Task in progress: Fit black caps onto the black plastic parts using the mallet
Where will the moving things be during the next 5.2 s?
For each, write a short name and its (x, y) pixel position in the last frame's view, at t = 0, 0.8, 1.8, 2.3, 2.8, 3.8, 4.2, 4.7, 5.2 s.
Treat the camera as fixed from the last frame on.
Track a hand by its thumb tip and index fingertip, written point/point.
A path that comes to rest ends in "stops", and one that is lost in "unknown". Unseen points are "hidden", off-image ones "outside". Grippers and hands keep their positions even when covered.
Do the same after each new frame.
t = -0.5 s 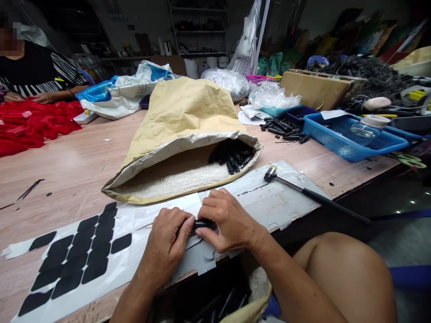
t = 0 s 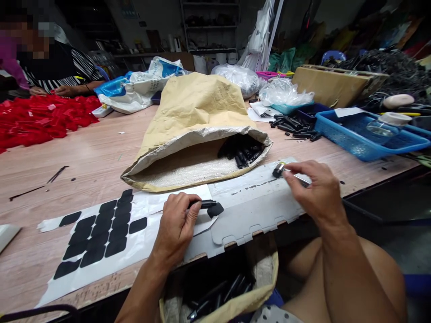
small mallet with black handle: (318, 190) (325, 194) (325, 193) (325, 193) (325, 193) (318, 197) (248, 237) (252, 242) (297, 189)
small tan sack with rolled rim: (219, 283) (219, 283) (225, 294) (228, 283) (217, 298) stops
black plastic part: (203, 205) (226, 289) hidden hidden hidden hidden hidden hidden hidden
black plastic part: hidden hidden hidden hidden (211, 271) (207, 207) (202, 211) (203, 211) (205, 210)
left hand: (199, 203)/(202, 203) (224, 291)/(230, 274) (182, 281)/(177, 288) unknown
right hand: (287, 173)/(285, 169) (294, 179)/(295, 174) unknown

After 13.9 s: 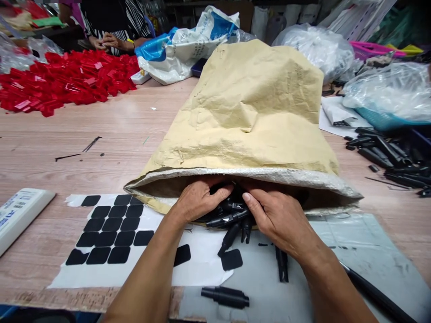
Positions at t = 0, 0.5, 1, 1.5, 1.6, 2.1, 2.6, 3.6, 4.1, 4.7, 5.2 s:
small mallet with black handle: (360, 284) (360, 284) (360, 284) (360, 284) (360, 284) (403, 322) outside outside outside outside outside
black plastic part: (225, 296) (225, 296) (225, 296) (225, 296) (225, 296) (218, 279) (214, 264) (213, 265) (211, 268) outside hidden
black plastic part: (229, 238) (229, 238) (229, 238) (229, 238) (229, 238) (229, 238) (229, 238) (229, 238) (229, 238) (229, 238) (248, 271)
bunch of black plastic parts: (230, 211) (230, 213) (235, 209) (242, 208) (230, 202) stops
left hand: (231, 187)/(236, 180) (230, 190)/(235, 184) (230, 187)/(232, 182) (231, 194)/(225, 191) (232, 217)/(223, 214) (222, 278)/(218, 274) (215, 274)/(217, 263) (212, 276)/(215, 266) (215, 276)/(216, 266) outside (245, 274)/(251, 262)
right hand: (246, 196)/(246, 202) (246, 197)/(244, 200) (247, 197)/(252, 206) (324, 258)/(312, 226) (337, 271)/(335, 242) (369, 296)/(362, 275) outside/(268, 319) outside (380, 311)/(374, 284) (374, 304)/(371, 281) (374, 305)/(373, 283)

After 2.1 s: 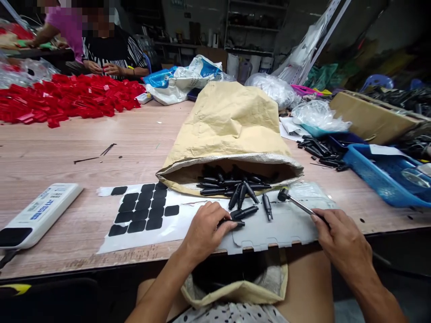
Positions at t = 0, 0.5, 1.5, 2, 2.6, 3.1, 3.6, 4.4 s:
small mallet with black handle: (329, 224) (284, 261) (283, 263) (332, 240) (331, 239) (331, 239) (335, 243) (284, 266)
black plastic part: (230, 223) (226, 218) (225, 219) (225, 220) (227, 287) hidden hidden hidden
black plastic part: (245, 213) (245, 213) (245, 213) (245, 213) (245, 213) (248, 214) (227, 220) (227, 222)
left hand: (233, 221)/(230, 221) (227, 224)/(228, 217) (226, 226)/(227, 219) (228, 223)/(227, 219) (220, 293)/(227, 287) (247, 218)/(249, 211) (230, 225)/(229, 218) (230, 226)/(232, 220)
right hand: (313, 217)/(311, 211) (271, 251)/(263, 230) (272, 253)/(265, 228) (320, 225)/(317, 215) (318, 224)/(315, 213) (318, 224)/(316, 213) (323, 230)/(319, 217) (269, 255)/(259, 231)

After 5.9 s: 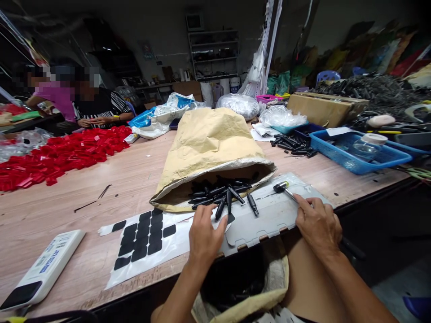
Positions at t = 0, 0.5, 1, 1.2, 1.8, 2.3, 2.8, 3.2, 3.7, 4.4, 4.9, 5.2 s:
small mallet with black handle: (318, 220) (288, 226) (257, 249) (262, 245) (315, 225) (322, 224) (321, 222) (322, 223) (316, 220) (316, 220) (316, 220) (322, 220)
black plastic part: (220, 208) (222, 223) (220, 223) (219, 225) (222, 225) (242, 270) hidden hidden hidden hidden hidden hidden
black plastic part: (229, 202) (229, 202) (229, 202) (229, 202) (229, 202) (229, 202) (231, 198) (223, 214) (226, 219) (226, 220) (223, 221) (222, 220)
left hand: (223, 219)/(221, 212) (222, 230)/(220, 223) (220, 231)/(220, 226) (220, 231)/(221, 224) (220, 231)/(221, 225) (237, 278)/(239, 261) (236, 203)/(227, 205) (225, 218)/(223, 216) (224, 223)/(226, 221) (221, 222)/(226, 222) (222, 224)/(224, 220) (222, 223)/(222, 219)
right hand: (303, 206)/(297, 195) (278, 216)/(275, 202) (248, 241)/(230, 226) (253, 239)/(236, 223) (300, 211)/(292, 199) (306, 209)/(298, 198) (307, 209)/(298, 197) (306, 209)/(299, 198) (238, 223)/(234, 215) (233, 220)/(230, 218) (282, 206)/(281, 195) (304, 206)/(306, 205)

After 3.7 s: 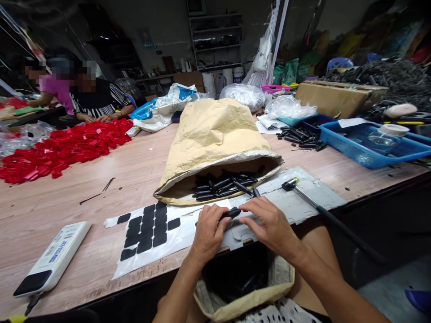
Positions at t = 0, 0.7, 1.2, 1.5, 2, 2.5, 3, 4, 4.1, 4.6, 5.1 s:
small mallet with black handle: (328, 215) (328, 215) (328, 215) (331, 215) (281, 243) (269, 250) (287, 239) (331, 215) stops
black plastic part: (231, 214) (231, 214) (228, 215) (227, 214) (227, 216) (223, 216) (227, 215) (248, 248) hidden hidden hidden
black plastic part: (257, 194) (257, 194) (257, 194) (257, 194) (257, 194) (257, 194) (257, 194) (257, 194) (257, 194) (257, 196) (229, 217)
left hand: (228, 217)/(231, 215) (226, 216)/(231, 216) (227, 218)/(229, 214) (226, 217)/(226, 213) (227, 220)/(227, 214) (226, 220)/(227, 215) (227, 218)/(228, 214) (242, 243)/(244, 246) (250, 263)/(251, 256) (265, 196)/(256, 205) (231, 221)/(225, 218)
right hand: (244, 217)/(239, 209) (238, 214)/(235, 212) (289, 200)/(288, 190) (312, 201)/(314, 200) (262, 224)/(253, 211) (253, 229)/(236, 214) (269, 219)/(259, 202) (310, 197)/(306, 188) stops

